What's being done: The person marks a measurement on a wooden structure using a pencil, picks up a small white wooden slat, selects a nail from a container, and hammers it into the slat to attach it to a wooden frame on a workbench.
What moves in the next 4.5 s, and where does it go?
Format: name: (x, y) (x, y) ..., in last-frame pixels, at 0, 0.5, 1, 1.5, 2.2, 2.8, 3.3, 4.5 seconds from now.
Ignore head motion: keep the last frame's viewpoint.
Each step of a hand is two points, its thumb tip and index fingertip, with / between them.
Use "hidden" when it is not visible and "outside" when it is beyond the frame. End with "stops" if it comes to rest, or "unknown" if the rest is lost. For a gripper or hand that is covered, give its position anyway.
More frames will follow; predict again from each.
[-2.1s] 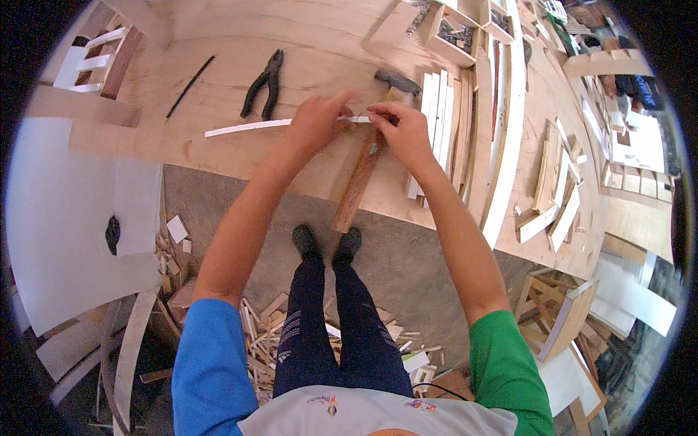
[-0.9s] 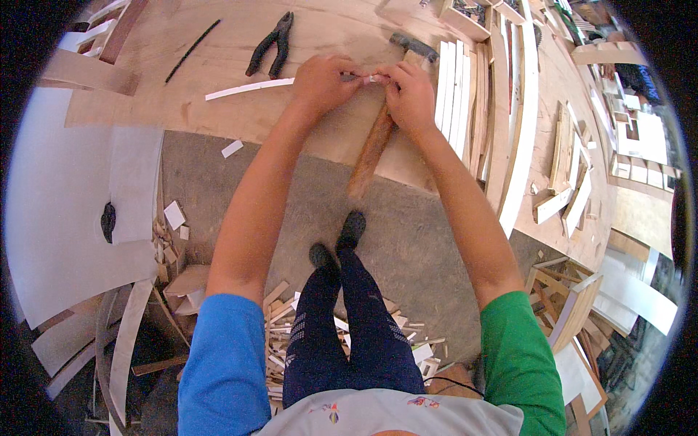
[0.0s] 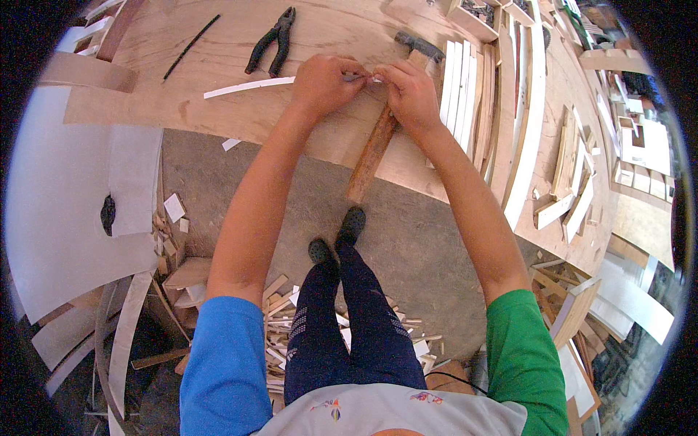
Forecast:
wooden-handled hammer: (388, 112) (388, 112) (388, 112) (389, 109) (392, 110) (394, 110) (417, 114) (428, 131)
left hand: (368, 81)/(360, 74) (367, 80)/(361, 74) (366, 81)/(370, 70) (369, 81)/(376, 76) (382, 80)/(366, 73) (381, 81)/(363, 73) (378, 78)/(366, 72) (377, 78)/(368, 75)
right hand: (390, 79)/(378, 70) (393, 77)/(387, 64) (382, 105)/(419, 86) (383, 105)/(422, 84) (383, 105)/(420, 84) (387, 107)/(416, 92) (408, 109)/(422, 93) (420, 152)/(436, 94)

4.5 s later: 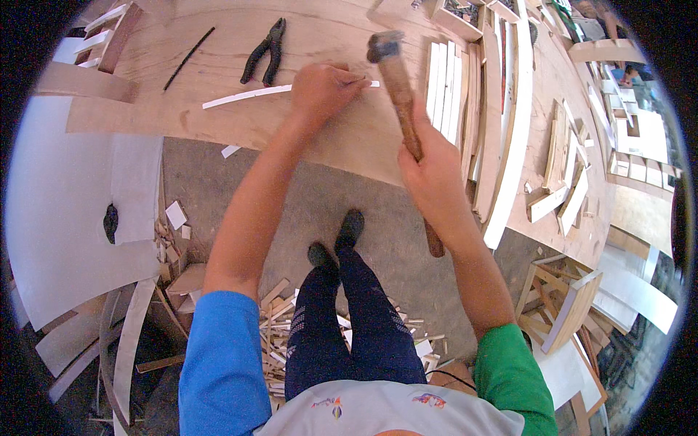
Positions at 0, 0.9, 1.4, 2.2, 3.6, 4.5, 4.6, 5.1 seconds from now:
wooden-handled hammer: (411, 132) (422, 149) (405, 145) (403, 141) (411, 142) (405, 143) (411, 145) (416, 143)
right hand: (406, 151)/(418, 96) (413, 158)/(431, 114) (402, 160)/(414, 107) (407, 157)/(415, 103) (412, 157)/(419, 98) (405, 156)/(415, 102) stops

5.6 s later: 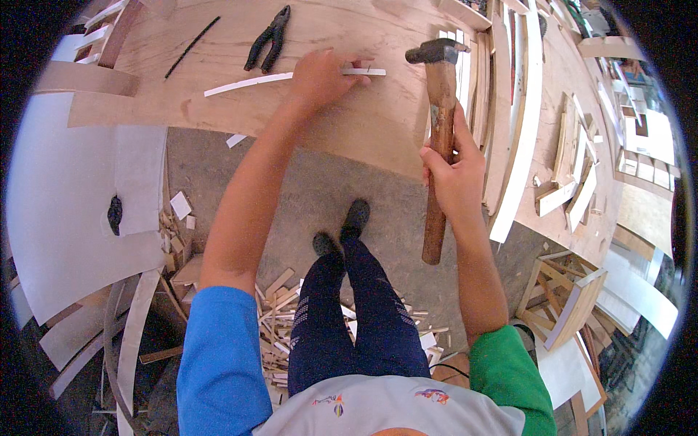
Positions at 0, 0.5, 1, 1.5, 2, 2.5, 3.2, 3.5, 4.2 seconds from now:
wooden-handled hammer: (442, 138) (433, 139) (424, 135) stops
left hand: (362, 80)/(358, 64) (365, 77)/(367, 64) (372, 70)/(364, 60) (374, 75)/(361, 65) (359, 77)/(366, 62) (374, 72)/(374, 61) (378, 71)/(368, 66) stops
right hand: (426, 153)/(452, 109) (422, 153)/(445, 106) (413, 146)/(431, 94) (415, 143)/(431, 91) (414, 147)/(431, 98) (411, 146)/(432, 99) (410, 147)/(427, 96) (413, 146)/(428, 94) (414, 142)/(428, 86)

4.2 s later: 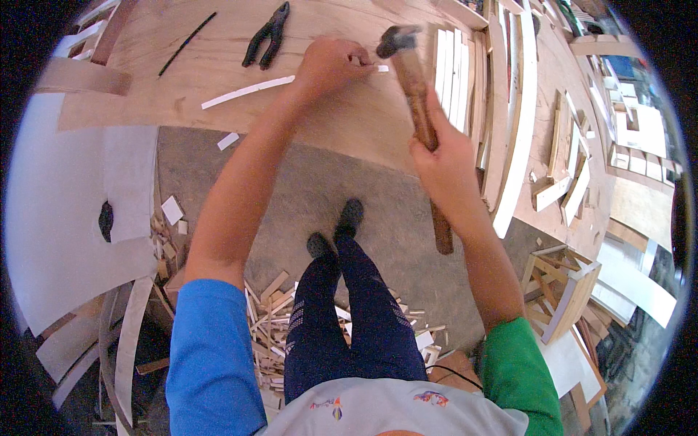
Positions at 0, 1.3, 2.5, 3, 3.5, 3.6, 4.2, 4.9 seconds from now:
wooden-handled hammer: (423, 128) (419, 133) (440, 144) (429, 145) (417, 134) (418, 131) (420, 133) (430, 124)
left hand: (373, 70)/(363, 62) (376, 72)/(365, 65) (361, 71)/(370, 50) (369, 68)/(369, 56) (374, 72)/(359, 62) stops
right hand: (416, 139)/(430, 83) (416, 146)/(425, 91) (426, 155)/(449, 110) (417, 152)/(439, 116) (409, 143)/(424, 96) (411, 142)/(425, 93) (413, 143)/(427, 92) (423, 137)/(438, 83)

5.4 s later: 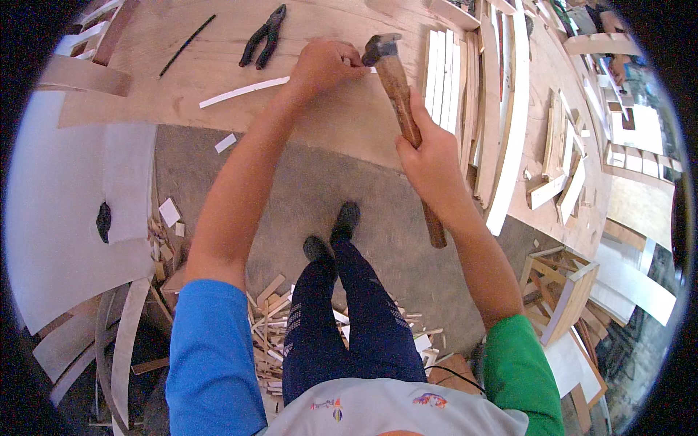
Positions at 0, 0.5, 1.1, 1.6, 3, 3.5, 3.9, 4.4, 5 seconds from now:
wooden-handled hammer: (410, 129) (411, 127) (415, 128) (412, 130) (425, 143) (414, 132) (414, 132) (423, 136) (414, 132)
left hand: (369, 72)/(358, 65) (365, 69)/(353, 62) (369, 72)/(357, 66) (365, 72)/(351, 65) (353, 66)/(361, 58) (366, 71)/(362, 63) (366, 71)/(358, 65) (351, 59)/(357, 54) (365, 70)/(358, 64)
right hand: (404, 135)/(411, 86) (407, 141)/(416, 87) (413, 139)/(423, 87) (407, 137)/(416, 84) (411, 147)/(432, 111) (402, 138)/(419, 96) (403, 141)/(421, 100) (408, 140)/(429, 101) (407, 142)/(421, 95)

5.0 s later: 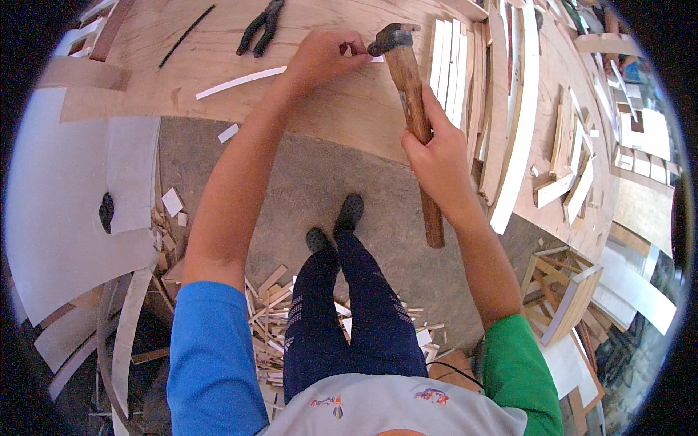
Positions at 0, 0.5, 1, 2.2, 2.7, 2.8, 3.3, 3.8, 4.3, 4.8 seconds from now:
wooden-handled hammer: (418, 124) (422, 112) (427, 112) (421, 122) (423, 130) (424, 132) (420, 132) (422, 110) (426, 111) (409, 119)
left hand: (368, 61)/(361, 54) (366, 59)/(357, 55) (369, 63)/(355, 56) (368, 65)/(360, 56) (361, 72)/(361, 39) (340, 73)/(334, 41) (293, 73)/(291, 72) stops
right hand: (410, 135)/(426, 86) (413, 127)/(430, 75) (417, 126)/(435, 72) (412, 131)/(431, 78) (414, 136)/(434, 88) (415, 143)/(434, 95) (409, 144)/(431, 95) (410, 124)/(437, 67) (416, 128)/(437, 69) (404, 126)/(408, 72)

